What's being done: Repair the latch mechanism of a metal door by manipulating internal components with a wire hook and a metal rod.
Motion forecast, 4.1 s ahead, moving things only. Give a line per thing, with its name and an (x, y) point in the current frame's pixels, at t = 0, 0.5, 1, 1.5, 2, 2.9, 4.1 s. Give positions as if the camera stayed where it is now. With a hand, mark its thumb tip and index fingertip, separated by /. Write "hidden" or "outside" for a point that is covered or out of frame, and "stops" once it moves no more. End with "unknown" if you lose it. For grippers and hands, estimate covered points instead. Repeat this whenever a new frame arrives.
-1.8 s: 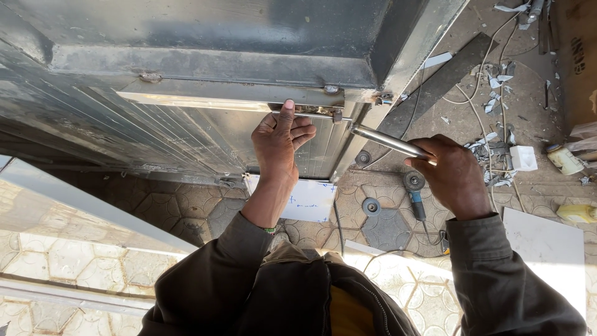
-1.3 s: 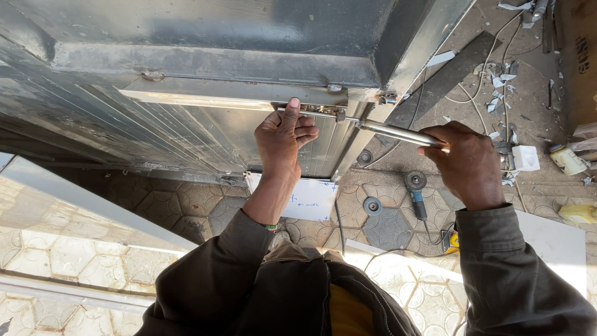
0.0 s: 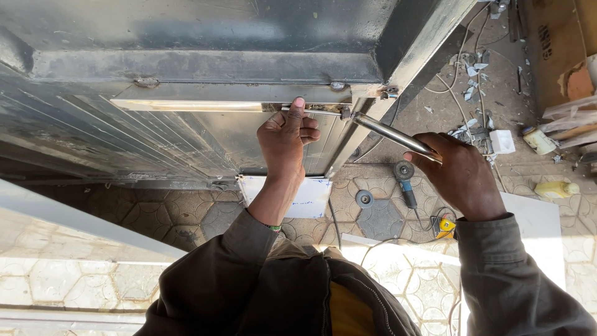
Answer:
shiny steel tube: (401, 138) (398, 137) (390, 135) (389, 143) (375, 151) (328, 158) (295, 157)
left hand: (300, 102)/(307, 118) (289, 106)/(300, 117) (379, 118)/(385, 128) (388, 122)/(392, 135) (381, 134)/(381, 144) (344, 148)/(330, 157) (299, 143)/(310, 146)
right hand: (408, 158)/(413, 144) (414, 151)/(422, 147) (413, 147)/(423, 152) (400, 151)/(422, 168) (385, 165)/(405, 191) (328, 177)/(313, 220) (271, 176)/(257, 199)

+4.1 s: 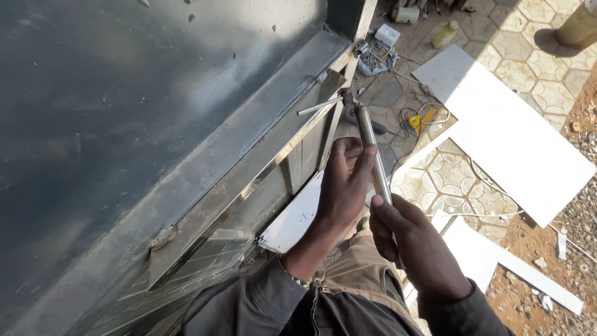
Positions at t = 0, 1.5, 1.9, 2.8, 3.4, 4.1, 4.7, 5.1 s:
shiny steel tube: (375, 163) (444, 123) (430, 122) (423, 121) (432, 112) (407, 89) (344, 129) (343, 115)
thin bent metal rod (wire hook): (325, 104) (328, 114) (325, 111) (352, 150) (335, 138) (303, 229) (289, 312) (292, 308)
left hand: (371, 149)/(366, 145) (331, 117)/(331, 124) (327, 128)/(325, 124) (386, 160)/(388, 155) (369, 134)/(383, 128) (314, 229)/(335, 232) (303, 308)/(299, 307) (301, 306)/(320, 311)
right hand: (373, 197)/(387, 227) (453, 144)/(464, 161) (442, 147)/(456, 158) (433, 148)/(444, 159) (463, 141)/(456, 147) (397, 134)/(398, 141) (350, 171)/(357, 171) (358, 139)/(370, 137)

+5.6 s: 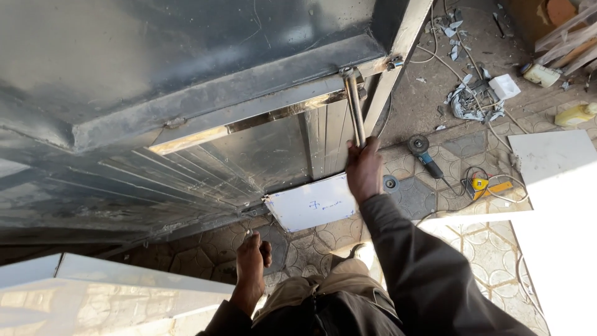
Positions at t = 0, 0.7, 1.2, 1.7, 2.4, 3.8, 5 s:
shiny steel tube: (355, 112) (333, 142) (308, 155) (356, 161) (449, 135) (465, 102) (445, 108)
thin bent metal rod (wire hook): (248, 234) (260, 235) (262, 238) (277, 227) (342, 108) (354, 105) (351, 101)
left hand: (258, 234)/(266, 246) (268, 235)/(279, 252) (271, 238)/(285, 247) (284, 227)/(293, 250) (363, 105)/(356, 102) (377, 88)/(370, 88) (380, 81)/(369, 87)
right hand: (350, 143)/(361, 145) (350, 160)/(359, 156) (328, 163)/(332, 158) (351, 169)/(362, 171) (411, 161)/(416, 167) (455, 133)/(459, 135) (438, 139)/(444, 141)

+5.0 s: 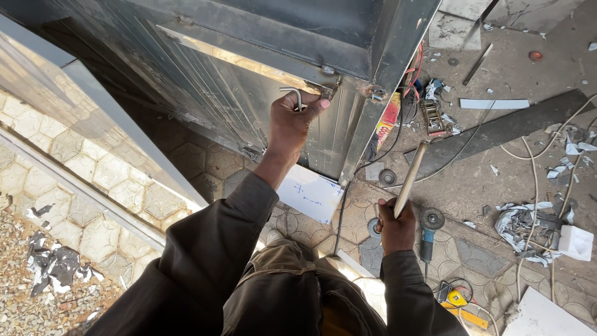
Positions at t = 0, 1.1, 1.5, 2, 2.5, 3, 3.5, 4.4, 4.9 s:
shiny steel tube: (410, 180) (414, 188) (413, 186) (377, 161) (394, 143) (391, 147) (388, 150) (385, 147) (387, 142)
thin bent metal rod (wire hook): (298, 95) (299, 111) (296, 107) (325, 141) (328, 139) (287, 104) (292, 89) (303, 87) (303, 88)
left hand: (333, 98)/(325, 97) (304, 126)/(307, 110) (297, 112)/(305, 111) (321, 137)/(330, 131) (295, 117)/(324, 129) (258, 96)/(275, 101) (270, 82)/(285, 90) (287, 75)/(295, 91) (286, 76)/(295, 90)
right hand: (382, 200)/(387, 205) (384, 207)/(389, 212) (385, 205)/(389, 210) (352, 178)/(348, 171) (358, 165)/(356, 164) (359, 169)/(364, 157) (355, 175)/(361, 166) (390, 170)/(401, 155) (393, 162)/(406, 149)

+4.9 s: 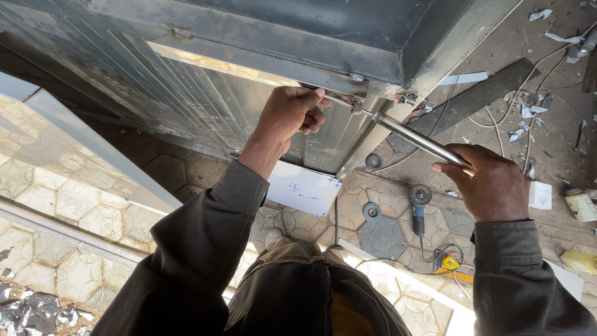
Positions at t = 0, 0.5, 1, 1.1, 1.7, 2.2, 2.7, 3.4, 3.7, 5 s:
shiny steel tube: (427, 146) (412, 149) (404, 153) (404, 152) (406, 154) (401, 152) (393, 155) (363, 165) (329, 160) (299, 142)
thin bent metal rod (wire hook): (340, 101) (334, 101) (328, 95) (326, 95) (323, 94) (328, 95) (322, 88) (314, 86) (309, 85) (314, 75)
left hand: (321, 91)/(329, 104) (316, 92)/(324, 106) (309, 88)/(316, 104) (309, 89)/(315, 104) (308, 88)/(313, 104) (310, 92)/(314, 97) (305, 91)/(301, 90) (302, 91)/(294, 84) (301, 86)/(293, 87) (302, 81)/(297, 79)
right hand: (437, 165)/(448, 151) (418, 171)/(425, 161) (409, 179)/(420, 177) (409, 176)/(419, 173) (410, 177)/(418, 175) (409, 173)/(431, 193) (393, 175)/(415, 200) (356, 176)/(360, 226) (324, 169)/(303, 220) (279, 160)/(257, 180)

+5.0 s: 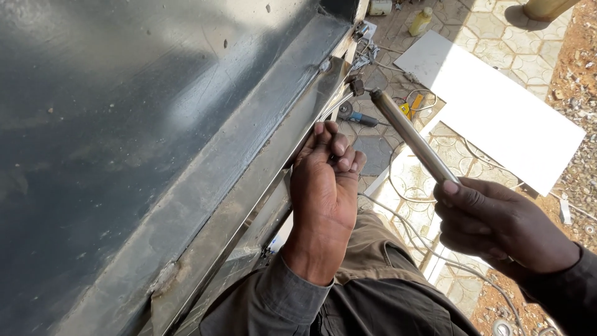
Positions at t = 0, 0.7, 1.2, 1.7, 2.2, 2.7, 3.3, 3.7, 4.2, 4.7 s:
shiny steel tube: (422, 151) (447, 175) (485, 149) (483, 124) (481, 127) (479, 143) (442, 140) (424, 154) (416, 154) (419, 176)
thin bent metal rod (wire hook): (336, 105) (356, 106) (373, 102) (360, 102) (355, 99) (354, 102) (347, 91) (358, 95) (356, 95) (374, 83)
left hand: (329, 126)/(331, 128) (340, 127)/(343, 132) (354, 124)/(361, 123) (345, 122)/(346, 120) (340, 117)/(347, 115) (341, 122)/(346, 121) (336, 119)/(348, 124) (342, 116)/(361, 127) (340, 114)/(357, 122) (354, 112)/(365, 116)
right hand: (443, 183)/(472, 218) (453, 197)/(465, 233) (514, 176)/(521, 191) (505, 139)/(514, 161) (506, 140)/(502, 165) (485, 161)/(504, 187) (442, 174)/(487, 201) (422, 185)/(464, 218) (407, 185)/(443, 240) (402, 207)/(408, 239)

